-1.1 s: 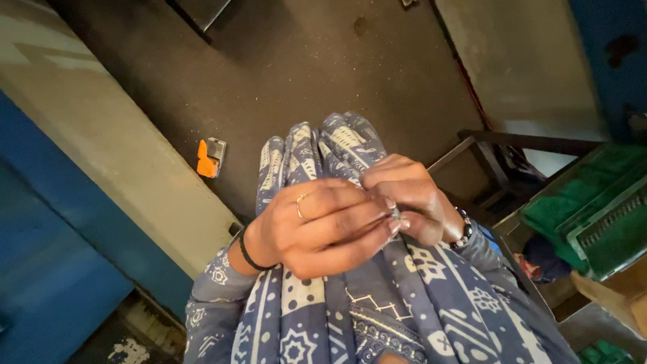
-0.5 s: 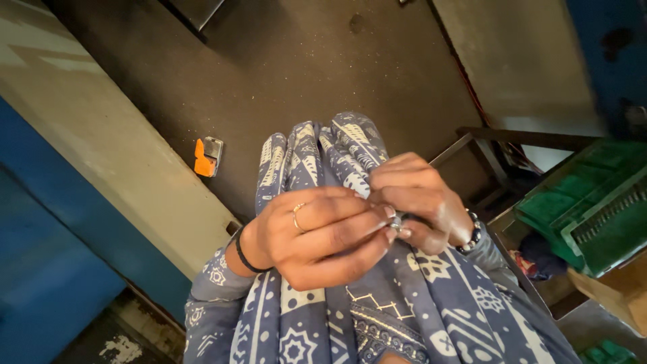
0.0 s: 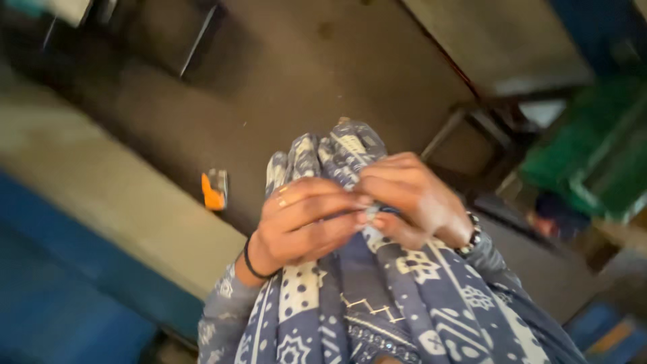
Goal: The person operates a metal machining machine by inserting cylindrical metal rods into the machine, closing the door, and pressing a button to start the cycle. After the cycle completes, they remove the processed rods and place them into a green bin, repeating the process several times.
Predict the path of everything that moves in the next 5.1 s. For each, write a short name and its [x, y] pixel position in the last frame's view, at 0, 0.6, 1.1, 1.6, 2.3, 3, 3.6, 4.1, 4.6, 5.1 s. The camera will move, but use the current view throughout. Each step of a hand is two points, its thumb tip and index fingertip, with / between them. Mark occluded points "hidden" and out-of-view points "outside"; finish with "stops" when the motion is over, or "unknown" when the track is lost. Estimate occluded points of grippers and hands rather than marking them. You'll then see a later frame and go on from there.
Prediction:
metal rod: [371, 209] [521, 216] outside [542, 121] [547, 201] [593, 225] [636, 153] outside [645, 123] outside
pair of metal rods: hidden hidden hidden hidden hidden hidden hidden hidden [597, 178] outside
left hand: [357, 221]/[357, 213] [508, 223]/[529, 210] [639, 226]/outside [559, 127]/[572, 113] [591, 209]/[614, 191] [603, 233]/[613, 231] outside/[627, 156] outside outside/[643, 126] outside
right hand: [364, 222]/[366, 202] [522, 225]/[487, 198] [639, 212]/[601, 192] [562, 95]/[526, 102] [493, 169]/[493, 170] [553, 200]/[563, 188] [553, 176]/[576, 153] [574, 187]/[597, 162] [595, 192]/[604, 185] outside

